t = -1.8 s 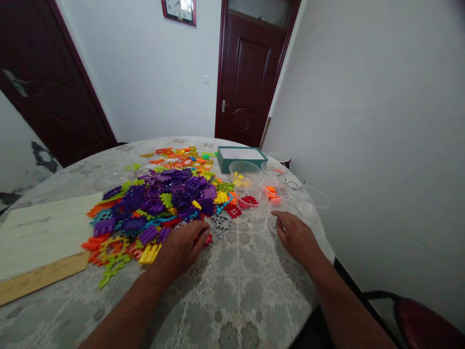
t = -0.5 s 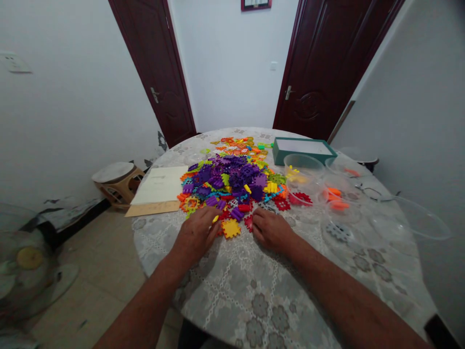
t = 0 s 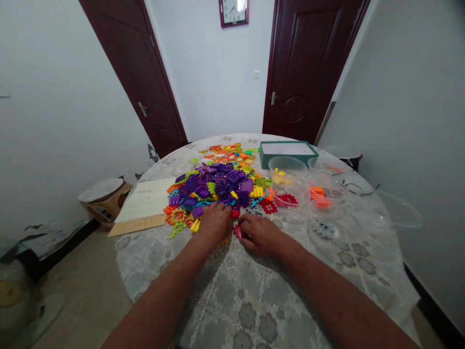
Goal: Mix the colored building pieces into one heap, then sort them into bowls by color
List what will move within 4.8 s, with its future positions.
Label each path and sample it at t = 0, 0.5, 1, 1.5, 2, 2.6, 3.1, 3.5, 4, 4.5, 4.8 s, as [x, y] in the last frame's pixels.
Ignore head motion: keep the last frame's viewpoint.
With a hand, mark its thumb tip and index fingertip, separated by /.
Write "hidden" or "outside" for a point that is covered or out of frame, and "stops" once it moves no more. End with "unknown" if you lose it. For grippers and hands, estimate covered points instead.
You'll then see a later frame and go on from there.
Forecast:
red gear piece: [235, 213] [244, 212] [242, 208] [250, 190] [286, 198] [286, 198] hidden hidden hidden hidden hidden
red toothed piece: hidden hidden hidden hidden hidden hidden [242, 221] [238, 216] [248, 199] hidden hidden
left hand: [230, 218]/[229, 217] [231, 205]/[233, 208] [240, 210]/[240, 208] [252, 195]/[250, 195] [275, 190]/[276, 186] [232, 217]/[232, 217] [239, 225]/[238, 225] [233, 211]/[236, 214] [229, 211]/[231, 208] [191, 191]/[193, 190] [193, 201]/[197, 200]
right hand: [240, 240]/[241, 236] [252, 206]/[249, 213] [251, 203]/[250, 209] [252, 210]/[247, 212] [247, 220]/[241, 210] [251, 217]/[249, 216] [254, 217]/[245, 212] [246, 218]/[243, 219] [258, 202]/[254, 200] [276, 193]/[273, 191] [224, 251]/[215, 238]

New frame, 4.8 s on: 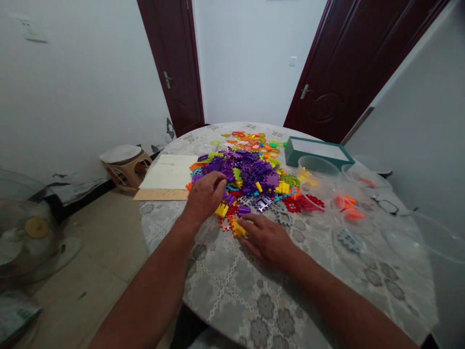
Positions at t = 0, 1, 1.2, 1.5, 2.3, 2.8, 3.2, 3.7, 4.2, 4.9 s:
flat yellow gear piece: [238, 227] [254, 216] [257, 213] [266, 205] [261, 211] [262, 212] [263, 211] [264, 209] [281, 197] [313, 174]
orange triangle piece: hidden [241, 226] [245, 228] [254, 233] [245, 209] [239, 211] [249, 218] [246, 225] [259, 241] [263, 268]
orange toothed ring: [226, 224] [245, 232] [248, 234] [255, 236] [243, 212] [247, 232] [247, 232] [250, 231] [255, 227] [265, 212]
left hand: [224, 183]/[227, 183] [236, 233]/[236, 228] [242, 239]/[242, 233] [249, 239]/[252, 233] [241, 219]/[242, 216] [235, 215]/[234, 223] [243, 216]/[241, 226] [248, 234]/[240, 226] [256, 229]/[253, 227] [268, 213]/[265, 215]
right hand: [246, 238]/[238, 224] [261, 220]/[255, 215] [264, 218]/[256, 211] [274, 210]/[268, 203] [269, 215]/[263, 210] [268, 216]/[263, 211] [269, 212]/[264, 203] [270, 211]/[265, 203] [290, 199]/[282, 191] [327, 172]/[318, 167]

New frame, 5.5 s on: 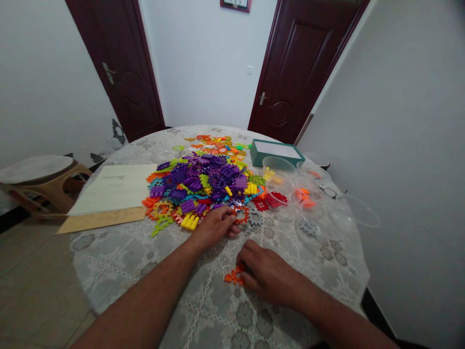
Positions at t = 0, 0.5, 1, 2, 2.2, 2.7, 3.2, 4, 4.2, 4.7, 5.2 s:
orange triangle piece: [234, 277] [246, 241] [250, 226] [313, 196] [313, 196] [313, 196] [313, 196] hidden hidden hidden hidden
orange toothed ring: [240, 215] [243, 220] [248, 224] [319, 195] [319, 195] [319, 195] [319, 195] hidden hidden hidden hidden
large yellow ridged block: [190, 222] [190, 222] [190, 222] [186, 218] [186, 218] [194, 221] [224, 225] [273, 196] [281, 187] [272, 174] [272, 174]
left hand: [240, 217]/[237, 219] [241, 223]/[239, 224] [244, 231]/[243, 234] [221, 214]/[220, 212] [200, 215]/[197, 209] [196, 228]/[193, 215] [225, 234]/[226, 215] [215, 215]/[220, 209] [216, 215]/[219, 211] [220, 215]/[220, 200] [218, 217]/[226, 208]
right hand: [245, 276]/[240, 273] [255, 244]/[251, 241] [257, 230]/[257, 226] [326, 182]/[326, 178] [316, 184]/[312, 183] [247, 226]/[241, 225] [241, 233]/[235, 219] [281, 199]/[276, 198] [287, 187]/[283, 187] [279, 171]/[276, 167] [234, 211]/[238, 201]

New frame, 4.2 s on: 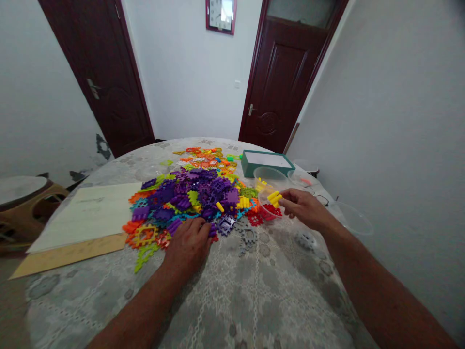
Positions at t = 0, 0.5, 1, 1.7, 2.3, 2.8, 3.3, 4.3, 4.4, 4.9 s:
large yellow ridged block: [275, 199] [265, 185] stops
bunch of purple pieces: [222, 227] [213, 227] [217, 229] [223, 232] [231, 233] [228, 236] [223, 237] [260, 160] [260, 156] [262, 155]
left hand: [208, 236]/[210, 230] [212, 236]/[211, 219] [209, 239]/[218, 227] [217, 236]/[217, 218] [222, 238]/[223, 224] [224, 239]/[223, 228] [225, 242]/[225, 229] [229, 254]/[229, 252] stops
right hand: [280, 200]/[276, 200] [270, 183]/[267, 179] [227, 229]/[230, 217] [229, 229]/[227, 226] [225, 238]/[222, 225] [225, 239]/[220, 227] [224, 239]/[221, 229] [256, 159]/[258, 159] [257, 156]/[259, 155] [260, 158]/[263, 149]

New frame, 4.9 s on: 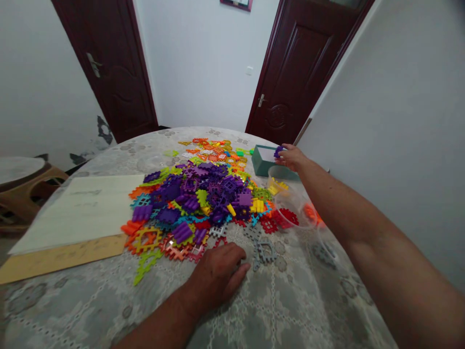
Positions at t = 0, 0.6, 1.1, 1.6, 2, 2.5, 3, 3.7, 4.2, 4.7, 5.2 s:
bunch of gray pieces: [261, 247] [261, 247] [255, 256] [253, 255] [243, 247] [242, 239] [246, 240] [248, 245] [339, 225] [328, 249] [328, 249]
left hand: [245, 266]/[244, 265] [246, 263]/[244, 262] [244, 274]/[250, 252] [240, 265]/[250, 236] [239, 256]/[243, 231] [239, 246]/[240, 229] [244, 247]/[246, 236] [245, 257]/[250, 234] [252, 264]/[256, 253] [245, 253]/[247, 248] [240, 251]/[246, 246]
right hand: [276, 154]/[279, 145] [267, 252]/[259, 234] [258, 270]/[255, 252] [253, 268]/[255, 252] [247, 263]/[247, 236] [253, 256]/[254, 252] [261, 248]/[259, 240] [252, 262]/[245, 243] [350, 234]/[336, 220] [355, 239]/[341, 225] [251, 226]/[254, 203]

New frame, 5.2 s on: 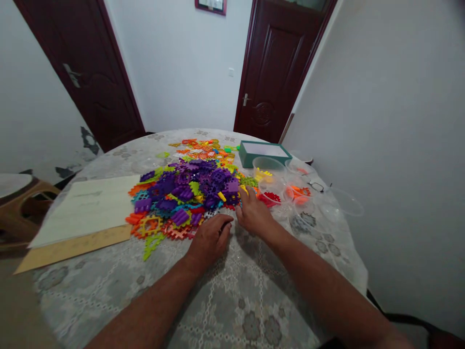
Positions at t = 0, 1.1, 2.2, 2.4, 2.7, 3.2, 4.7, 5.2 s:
yellow ridged block: [243, 190] [230, 224] [236, 231] [235, 231] [234, 231] [230, 210] [229, 232] [224, 237]
small yellow block: [222, 196] hidden hidden hidden hidden hidden [238, 223] [249, 219]
small orange block: hidden [261, 213] [256, 215] [257, 215] [256, 220] [260, 213] [305, 194] [305, 194]
left hand: [229, 225]/[234, 222] [222, 220]/[227, 213] [234, 239]/[233, 233] [235, 240]/[234, 232] [236, 240]/[238, 229] [234, 218]/[233, 209] [237, 232]/[242, 212] [223, 245]/[225, 235]
right hand: [238, 207]/[240, 189] [230, 235]/[226, 217] [254, 221]/[247, 206] [254, 221]/[247, 208] [254, 225]/[247, 212] [253, 220]/[249, 208] [244, 223]/[238, 211] [253, 218]/[246, 213]

